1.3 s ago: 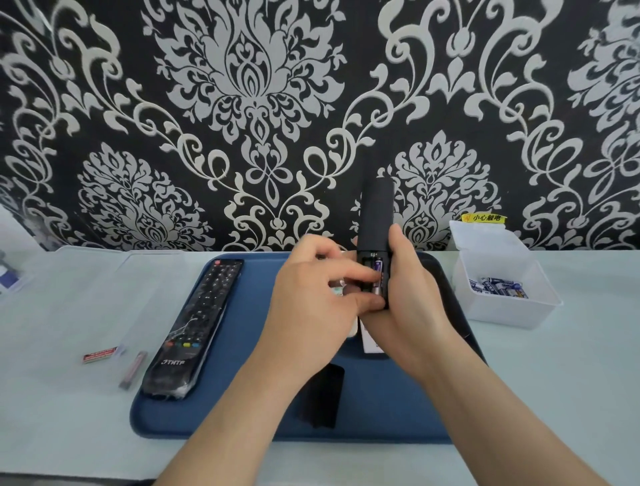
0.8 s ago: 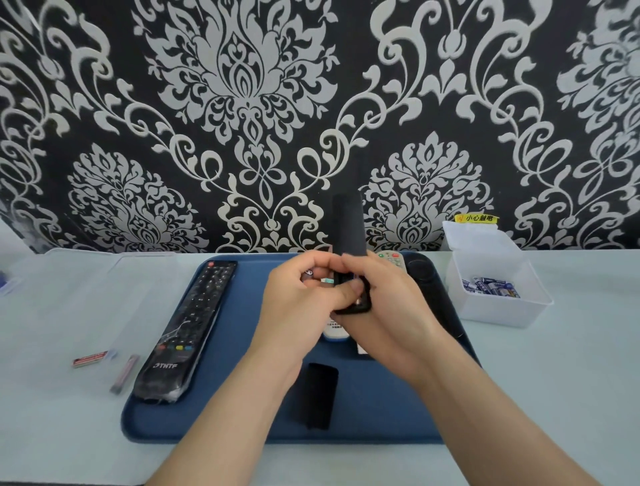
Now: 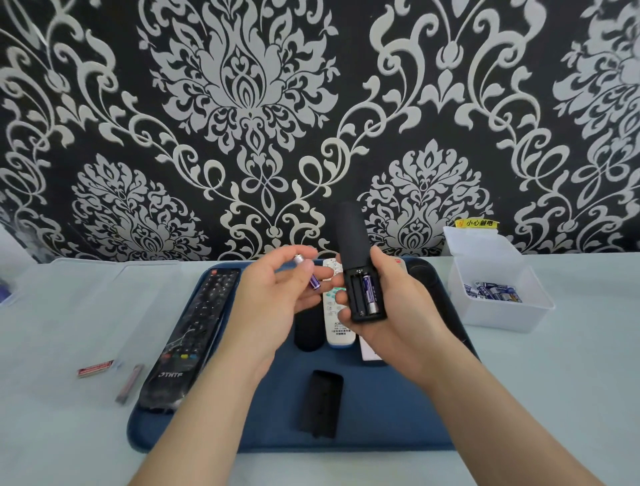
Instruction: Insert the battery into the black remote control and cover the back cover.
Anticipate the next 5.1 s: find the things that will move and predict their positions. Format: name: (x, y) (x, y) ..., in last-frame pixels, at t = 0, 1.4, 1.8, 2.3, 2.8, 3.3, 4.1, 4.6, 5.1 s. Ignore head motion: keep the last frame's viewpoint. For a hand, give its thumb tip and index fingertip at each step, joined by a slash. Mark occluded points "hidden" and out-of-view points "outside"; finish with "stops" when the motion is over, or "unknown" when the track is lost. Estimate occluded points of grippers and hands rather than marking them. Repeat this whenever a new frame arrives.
slim black remote control: (358, 261) (360, 259) (356, 264) (359, 266) (360, 266) (352, 264) (313, 284) (302, 278) (292, 271)
wide black battery cover: (322, 403) (322, 403) (323, 401) (302, 298) (360, 299) (357, 298) (331, 322) (318, 315) hidden
purple battery: (370, 294) (375, 304) (363, 307) (367, 303) hidden hidden hidden hidden hidden
purple battery: (307, 273) (362, 300) (352, 303) (356, 302) hidden hidden hidden hidden hidden
left hand: (310, 262)/(323, 250) (338, 294)/(350, 277) (331, 426)/(343, 365) (314, 293)/(324, 289) (365, 324)/(359, 278) (363, 323)/(357, 280) (359, 359)/(353, 244) (348, 335)/(351, 276) (295, 264)/(304, 264)
right hand: (366, 250)/(333, 267) (358, 279)/(340, 268) (349, 279)/(336, 267) (350, 270)/(341, 270) (384, 234)/(335, 253) (387, 229)/(329, 256) (338, 247)/(288, 268) (321, 268)/(288, 290) (301, 302)/(277, 316)

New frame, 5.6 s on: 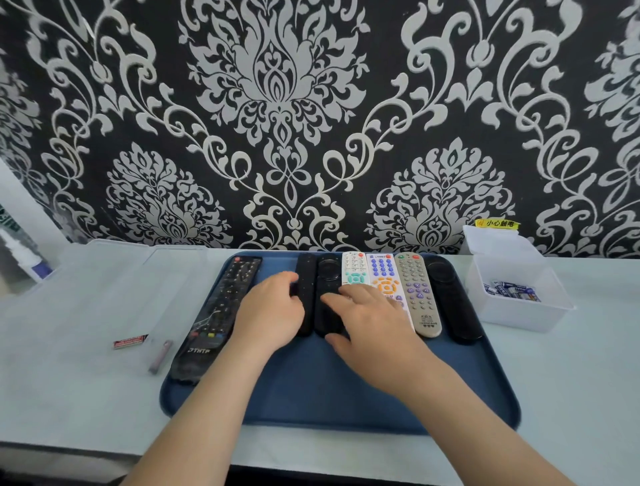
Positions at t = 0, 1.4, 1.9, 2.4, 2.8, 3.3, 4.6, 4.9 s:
slim black remote control: (305, 293) (289, 297) stops
large black remote in plastic wrap: (217, 315) (219, 330) (241, 267) (324, 257) (332, 263) (333, 279) (322, 279) (321, 285)
narrow black battery cover: hidden hidden (260, 297) (331, 302) (336, 314) (287, 290) hidden hidden
purple battery: hidden hidden hidden hidden hidden (342, 308) (330, 308) (326, 313)
purple battery: hidden hidden hidden hidden hidden (334, 308) (319, 316) (317, 316)
left hand: (290, 289)/(294, 266) (222, 327)/(238, 315) (245, 291)/(241, 252) (329, 307)/(327, 261) (332, 320)/(349, 275) (292, 276)/(289, 259) (326, 325)/(319, 309) (321, 323)/(318, 309)
right hand: (324, 326)/(323, 290) (235, 326)/(244, 328) (271, 278)/(248, 268) (339, 278)/(304, 284) (347, 298)/(308, 289) (346, 262)/(318, 271) (334, 266)/(319, 280) (329, 275)/(325, 291)

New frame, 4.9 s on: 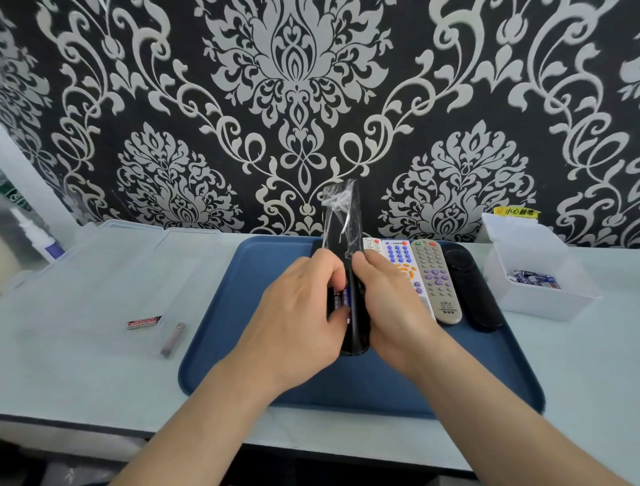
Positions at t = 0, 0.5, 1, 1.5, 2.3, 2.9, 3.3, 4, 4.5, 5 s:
large black remote in plastic wrap: (345, 267) (337, 274) (342, 269) (345, 265) (351, 269) (346, 256) (449, 201) (593, 209) (351, 258) (245, 291)
purple battery: (346, 297) (334, 300) (257, 289) hidden hidden (284, 296) (395, 262) hidden hidden hidden
purple battery: (337, 300) (337, 299) (337, 298) (340, 299) (345, 293) (293, 259) (393, 244) hidden hidden hidden
left hand: (342, 306)/(342, 291) (340, 302)/(338, 283) (268, 261)/(275, 232) (341, 316)/(339, 304) (334, 308)/(343, 319) (298, 250)/(303, 255) (404, 235)/(412, 225) (510, 202)/(531, 201) (294, 229)/(321, 229) (156, 327)/(166, 316)
right hand: (349, 259)/(346, 274) (342, 266)/(336, 280) (351, 251)/(322, 265) (352, 248)/(326, 260) (364, 256)/(335, 269) (324, 263)/(322, 254) (426, 232)/(431, 203) (570, 220)/(570, 218) (340, 253)/(340, 251) (237, 301)/(244, 270)

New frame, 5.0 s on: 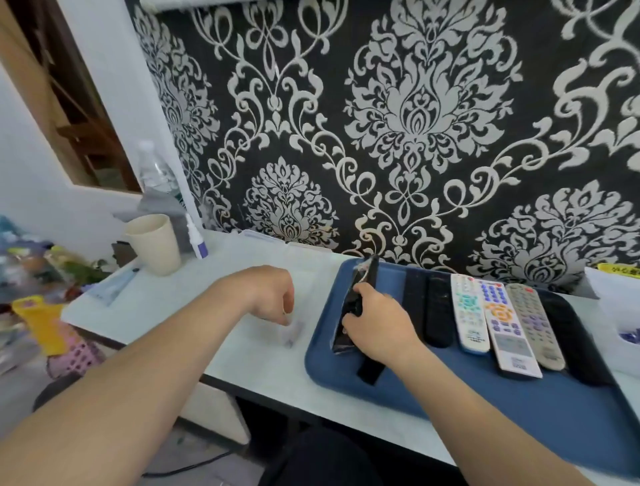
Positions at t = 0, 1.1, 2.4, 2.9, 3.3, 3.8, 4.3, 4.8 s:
large black remote in plastic wrap: (355, 304) (353, 307) (508, 281) (498, 283) (496, 282) (499, 286) (506, 289) (499, 279)
red and silver battery: hidden (316, 286) (481, 288) (501, 286) (516, 304) (520, 311) (519, 312) (508, 301)
red and silver battery: hidden (309, 273) hidden hidden (457, 293) (452, 297) (448, 302) (444, 306)
left hand: (285, 320)/(289, 313) (324, 279)/(324, 273) (472, 274)/(477, 261) (494, 277)/(491, 266) (511, 298)/(513, 286) (528, 306)/(512, 291) (501, 312)/(517, 296) (442, 301)/(438, 255)
right hand: (350, 311)/(354, 286) (331, 318)/(363, 304) (483, 295)/(468, 279) (528, 262)/(470, 268) (528, 263)/(469, 276) (535, 262)/(469, 272) (512, 275)/(476, 277) (484, 305)/(468, 277)

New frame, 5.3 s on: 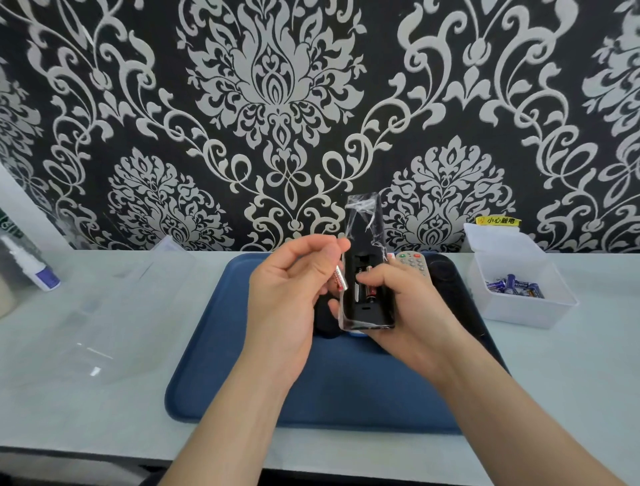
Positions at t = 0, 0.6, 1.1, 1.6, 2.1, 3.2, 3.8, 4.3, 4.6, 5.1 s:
large black remote in plastic wrap: (365, 263) (377, 259) (375, 262) (365, 263) (363, 256) (349, 279) (343, 281) (351, 279) (343, 277) (267, 306)
narrow black battery cover: (274, 387) (274, 387) hidden hidden hidden (285, 325) (329, 313) (350, 317) hidden hidden
red and silver battery: (371, 286) (384, 277) (380, 286) (368, 291) (366, 290) (356, 305) (351, 305) hidden hidden hidden
red and silver battery: (339, 276) (346, 270) (364, 297) (358, 296) (357, 292) (346, 308) hidden hidden hidden hidden
left hand: (338, 249)/(342, 243) (353, 295)/(349, 235) (376, 309)/(371, 274) (359, 305)/(364, 281) (350, 309)/(358, 281) (294, 306)/(291, 285) (336, 296)/(337, 270) (353, 298)/(355, 270) (334, 286)/(343, 272) (248, 291)/(267, 294)
right hand: (350, 275)/(331, 253) (350, 274)/(338, 256) (384, 240)/(349, 253) (377, 243)/(336, 260) (363, 249)/(342, 253) (340, 275)/(320, 281) (352, 260)/(315, 281) (367, 254)/(323, 272) (348, 253)/(313, 270) (291, 332)/(283, 298)

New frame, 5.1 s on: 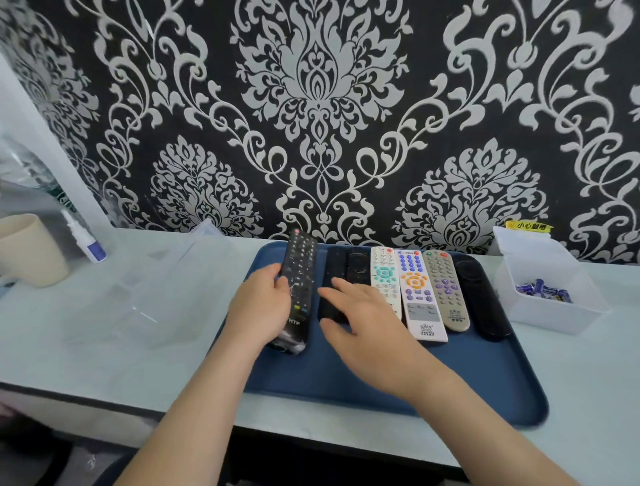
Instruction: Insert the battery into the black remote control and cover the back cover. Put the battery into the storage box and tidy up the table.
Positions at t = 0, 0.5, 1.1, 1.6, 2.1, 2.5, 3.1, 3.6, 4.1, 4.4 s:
large black remote in plastic wrap: (297, 291) (309, 300) (302, 292) stops
clear plastic box with hinged lid: (170, 283) (170, 283) (171, 285) (200, 271) (208, 270) (206, 264) (196, 261) stops
white lidded battery storage box: (548, 295) (548, 295) (548, 295) (548, 295) (548, 295) (548, 295) (580, 286) (536, 289) (555, 290) (554, 290)
left hand: (281, 275)/(298, 279) (287, 271)/(302, 252) (100, 306)/(80, 295) (192, 280)/(198, 269) (212, 301)/(205, 269) (210, 286)/(208, 257) (362, 266)/(380, 253) (493, 263)/(505, 237) (542, 286)/(533, 277) (546, 290)/(541, 266)
right hand: (322, 315)/(315, 283) (321, 316)/(319, 291) (160, 282)/(168, 262) (204, 293)/(227, 240) (220, 300)/(211, 279) (254, 296)/(250, 266) (502, 266)/(499, 235) (574, 281)/(560, 259) (570, 270)/(547, 268) (570, 265)/(573, 258)

